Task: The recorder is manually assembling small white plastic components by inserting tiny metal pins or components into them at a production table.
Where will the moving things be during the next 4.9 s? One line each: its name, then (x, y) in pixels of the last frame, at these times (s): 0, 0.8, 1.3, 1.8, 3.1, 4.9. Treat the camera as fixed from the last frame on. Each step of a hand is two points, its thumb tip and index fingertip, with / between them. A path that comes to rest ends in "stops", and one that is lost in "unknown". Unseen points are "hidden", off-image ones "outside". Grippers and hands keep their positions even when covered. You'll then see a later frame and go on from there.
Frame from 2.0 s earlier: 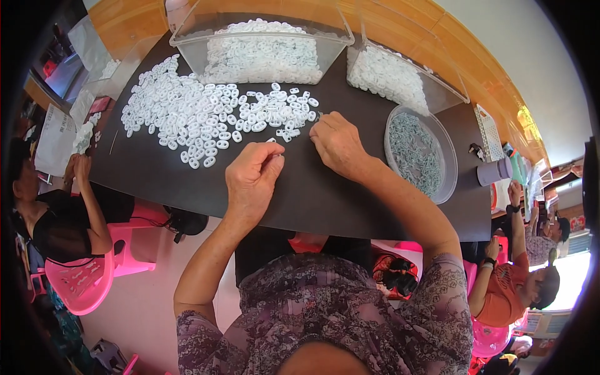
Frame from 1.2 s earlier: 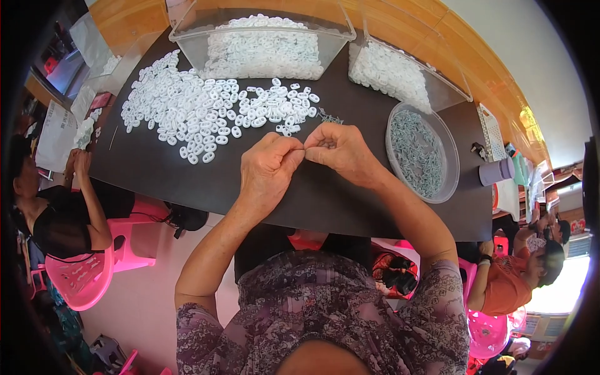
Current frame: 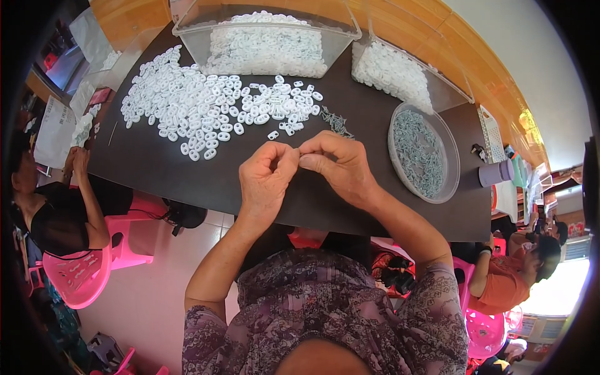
tiny metal spring pin: (294, 153) (301, 178) (301, 180) (299, 182) (290, 179) hidden
left hand: (293, 151)/(292, 159) (292, 177)/(295, 168) (292, 180)/(296, 173) (292, 180)/(294, 179) (283, 179)/(286, 176) unknown
right hand: (306, 162)/(304, 154) (311, 181)/(308, 177) (308, 184)/(306, 179) (306, 185)/(305, 181) (303, 176)/(299, 170) (306, 121)/(299, 109)

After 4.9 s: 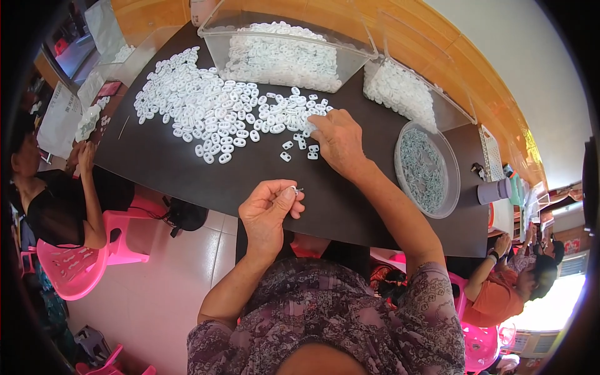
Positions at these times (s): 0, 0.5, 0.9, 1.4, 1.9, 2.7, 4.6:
small white plastic insert: hidden hidden hidden (292, 189) (292, 188) (303, 193) (308, 199)
white oval two-hole plastic shell: hidden hidden hidden (304, 141) (322, 174) (322, 183) (309, 192)
right hand: (318, 133)/(313, 122) (322, 137)/(315, 133) (313, 139)/(309, 136) (311, 142)/(312, 138) (331, 182)/(329, 174) (328, 187)/(324, 180) (316, 202)/(315, 190)

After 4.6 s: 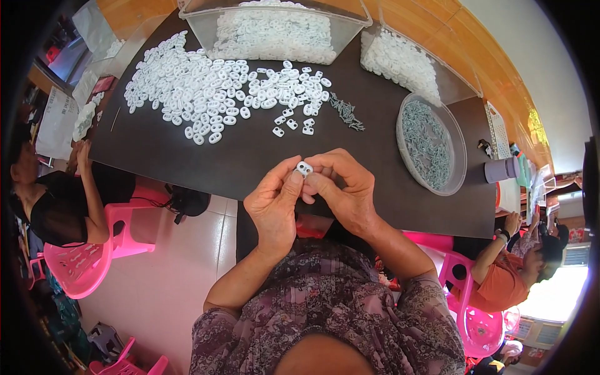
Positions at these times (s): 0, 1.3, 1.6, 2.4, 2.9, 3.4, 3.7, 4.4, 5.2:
white oval two-hole plastic shell: (305, 168) (307, 169) (304, 172) (305, 177) (301, 180) (319, 163) hidden hidden hidden
left hand: (297, 173)/(299, 158) (299, 174)/(303, 157) (295, 175)/(300, 163) (292, 181)/(297, 169) (288, 182)/(293, 174) (299, 163)/(303, 159) (307, 143)/(311, 132) (301, 153)/(308, 148) (306, 161)/(306, 158)
right hand: (313, 178)/(310, 165) (312, 182)/(311, 163) (309, 180)/(310, 165) (304, 183)/(310, 167) (299, 184)/(308, 171) (329, 162)/(330, 155) (417, 51)/(419, 44) (368, 84)/(367, 79) (355, 123)/(351, 119)

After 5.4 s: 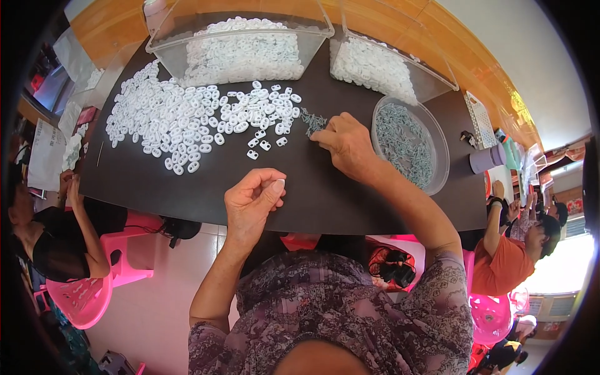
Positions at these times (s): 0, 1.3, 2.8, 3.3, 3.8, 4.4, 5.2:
left hand: (280, 182)/(281, 176) (282, 186)/(281, 181) (292, 145)/(290, 154) (292, 151)/(288, 150) (290, 154)/(290, 154) (294, 153)/(289, 153) (295, 153)/(291, 148)
right hand: (325, 142)/(320, 138) (317, 147)/(319, 146) (305, 153)/(303, 141) (305, 152)/(304, 139) (299, 155)/(299, 146) (305, 150)/(304, 157) (306, 151)/(302, 156)

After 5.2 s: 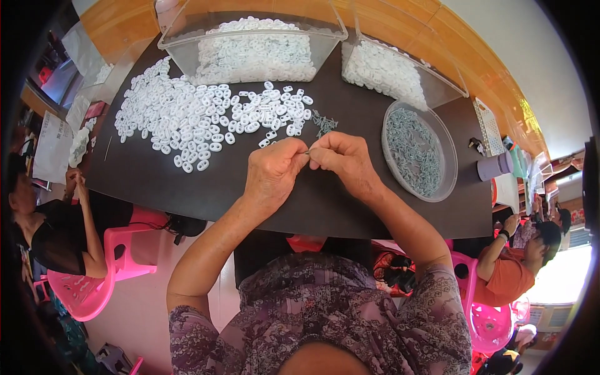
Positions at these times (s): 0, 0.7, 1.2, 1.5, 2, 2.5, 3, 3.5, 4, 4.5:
right hand: (316, 153)/(313, 159) (311, 158)/(312, 151) (313, 155)/(314, 151) (317, 158)/(315, 156) (318, 150)/(312, 157) (314, 155)/(311, 157) (314, 159)/(312, 155) (314, 160)/(315, 153) (321, 150)/(320, 145) (318, 153)/(316, 149)

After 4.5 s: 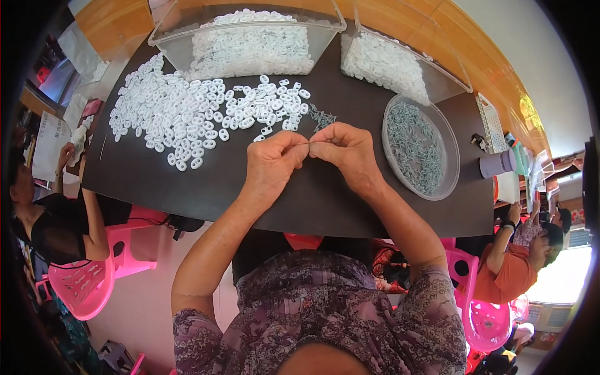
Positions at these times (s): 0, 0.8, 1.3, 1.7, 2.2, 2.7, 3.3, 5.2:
small white plastic insert: hidden hidden (285, 161) (284, 165) (283, 168) (282, 174) (282, 177) (277, 179)
tiny metal spring pin: (308, 143) (316, 138) (306, 158) (290, 163) (293, 172) (290, 175) (289, 177) (285, 177)
left hand: (306, 148)/(306, 148) (293, 146)/(294, 140) (281, 158)/(284, 154) (287, 167)/(287, 160) (280, 170)/(283, 168) (282, 175)/(284, 171) (284, 178)/(286, 175) (276, 180)/(276, 173)
right hand: (315, 149)/(313, 145) (323, 141)/(325, 139) (314, 160)/(312, 157) (299, 168)/(295, 162) (305, 174)/(303, 169) (299, 179)/(297, 174) (297, 180)/(295, 178) (292, 123)/(285, 118)

